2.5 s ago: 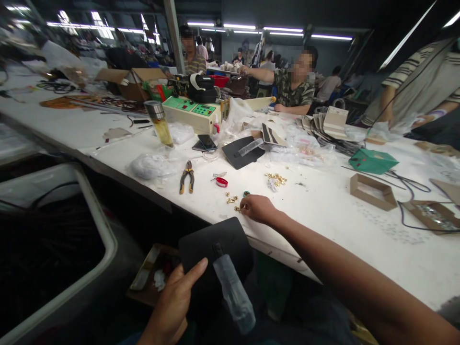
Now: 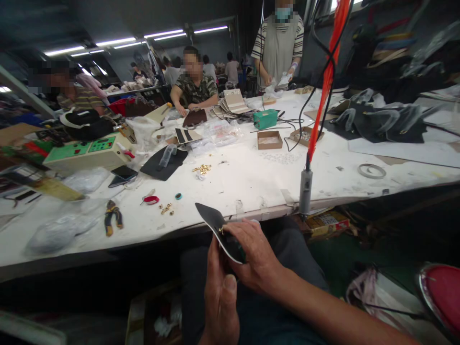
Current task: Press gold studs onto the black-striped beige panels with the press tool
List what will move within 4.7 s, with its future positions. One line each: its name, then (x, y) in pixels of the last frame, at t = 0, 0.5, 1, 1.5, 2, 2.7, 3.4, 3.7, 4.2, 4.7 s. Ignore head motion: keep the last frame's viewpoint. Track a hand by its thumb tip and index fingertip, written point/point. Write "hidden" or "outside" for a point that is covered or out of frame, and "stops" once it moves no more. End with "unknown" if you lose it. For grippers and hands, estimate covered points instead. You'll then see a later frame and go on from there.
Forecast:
black-striped beige panel: (221, 238) (236, 260) (231, 239) (230, 228) (236, 214) (236, 213) (234, 219) stops
right hand: (231, 254)/(222, 229) (245, 234)/(238, 239) (235, 204)/(233, 205) (234, 201)/(240, 202) (237, 189)/(241, 190) (268, 162)/(267, 162) (244, 177)/(245, 179) (231, 200)/(229, 203) (231, 201)/(232, 203) (230, 198)/(231, 200)

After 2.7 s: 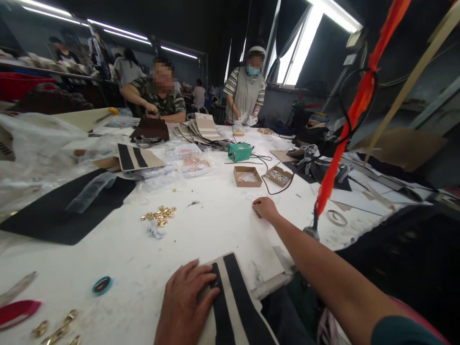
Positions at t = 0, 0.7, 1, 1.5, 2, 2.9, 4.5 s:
black-striped beige panel: (229, 309) (230, 331) (234, 328) (234, 334) (232, 326) (232, 330) (236, 339)
grey press tool with orange cord: (310, 235) (310, 235) (310, 235) (310, 235) (310, 235) (301, 239) (221, 255)
right hand: (255, 208)/(253, 206) (238, 238)/(236, 240) (222, 287)/(219, 294) (221, 286)/(222, 290) (220, 282)/(221, 284) (275, 249)/(279, 244) (201, 276)/(209, 271)

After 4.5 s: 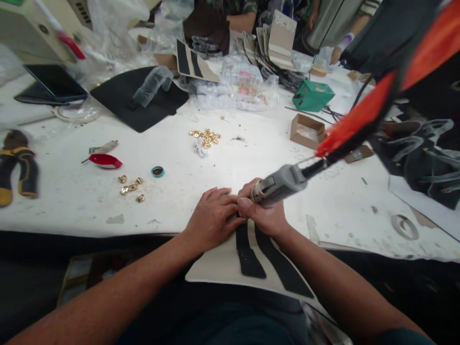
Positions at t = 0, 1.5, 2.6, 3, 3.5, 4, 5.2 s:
black-striped beige panel: (246, 254) (179, 335) (146, 306) (134, 315) (121, 317) (145, 314) outside
grey press tool with orange cord: (277, 187) (350, 240) stops
gold stud: hidden hidden hidden (135, 201) (141, 212) (180, 292) (209, 341)
left hand: (242, 218)/(243, 212) (126, 317)/(162, 268) (108, 312)/(126, 285) (96, 326)/(110, 294) (79, 333)/(108, 299) (132, 342)/(143, 287) outside/(199, 333)
right hand: (238, 197)/(244, 198) (198, 278)/(200, 267) (127, 208)/(130, 206) (125, 213)/(132, 207) (139, 227)/(139, 223) (180, 308)/(182, 302) outside

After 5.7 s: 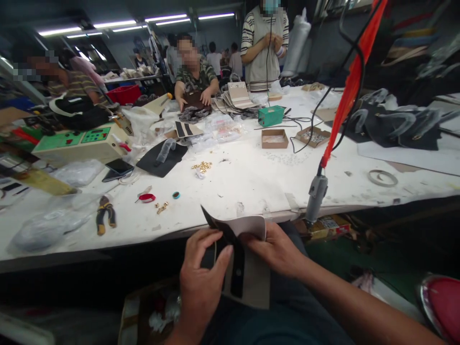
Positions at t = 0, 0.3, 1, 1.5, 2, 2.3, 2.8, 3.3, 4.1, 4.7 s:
black-striped beige panel: (239, 259) (241, 247) (240, 241) (238, 241) (239, 234) (239, 226) (232, 234) (229, 246) (245, 239) (249, 246)
gold stud: hidden hidden hidden hidden hidden (237, 191) (237, 203) (230, 210) (236, 223) (243, 228)
small silver fastener: (239, 272) (240, 266) (242, 251) (240, 252) (236, 242) (235, 228) (230, 237) (225, 248) hidden hidden
left hand: (229, 248)/(221, 236) (231, 221)/(215, 203) (235, 204)/(232, 199) (234, 206)/(230, 199) (232, 208)/(228, 205) (231, 219)/(231, 216) (229, 226)/(231, 225) (222, 235)/(222, 234) (228, 236)/(234, 239) (233, 236)/(242, 244)
right hand: (242, 238)/(235, 242) (242, 223)/(239, 225) (240, 202)/(242, 203) (241, 203)/(242, 204) (241, 208)/(241, 211) (249, 203)/(242, 198) (240, 203)/(237, 204) (236, 212)/(232, 211) (239, 224)/(237, 228) (246, 229)/(240, 237)

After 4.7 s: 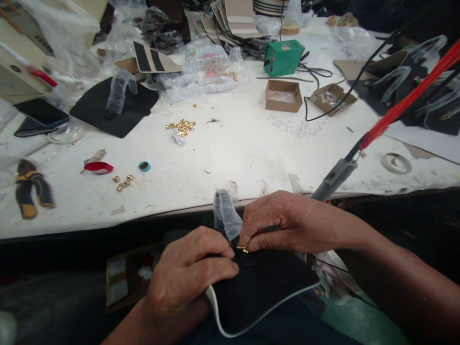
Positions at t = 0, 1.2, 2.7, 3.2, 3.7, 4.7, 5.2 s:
black-striped beige panel: (255, 286) (243, 260) (217, 229) (216, 228) (218, 213) (227, 184) (223, 200)
gold stud: (244, 250) (234, 232) hidden hidden hidden hidden hidden
left hand: (229, 265)/(242, 278) (217, 246)/(226, 253) (221, 183)/(218, 179) (214, 182)/(208, 157) (216, 184)/(221, 179) (226, 201)/(227, 186) unknown
right hand: (250, 248)/(239, 264) (255, 251)/(229, 237) (226, 182)/(228, 183) (225, 181)/(226, 183) (228, 172)/(229, 172) unknown

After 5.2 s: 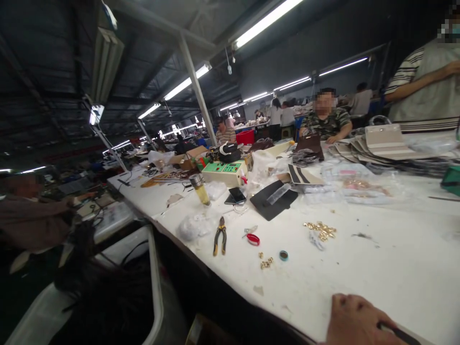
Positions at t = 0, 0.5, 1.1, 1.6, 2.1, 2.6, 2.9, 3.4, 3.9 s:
small silver fastener: hidden hidden hidden (439, 336) (422, 341) (421, 341) outside stops

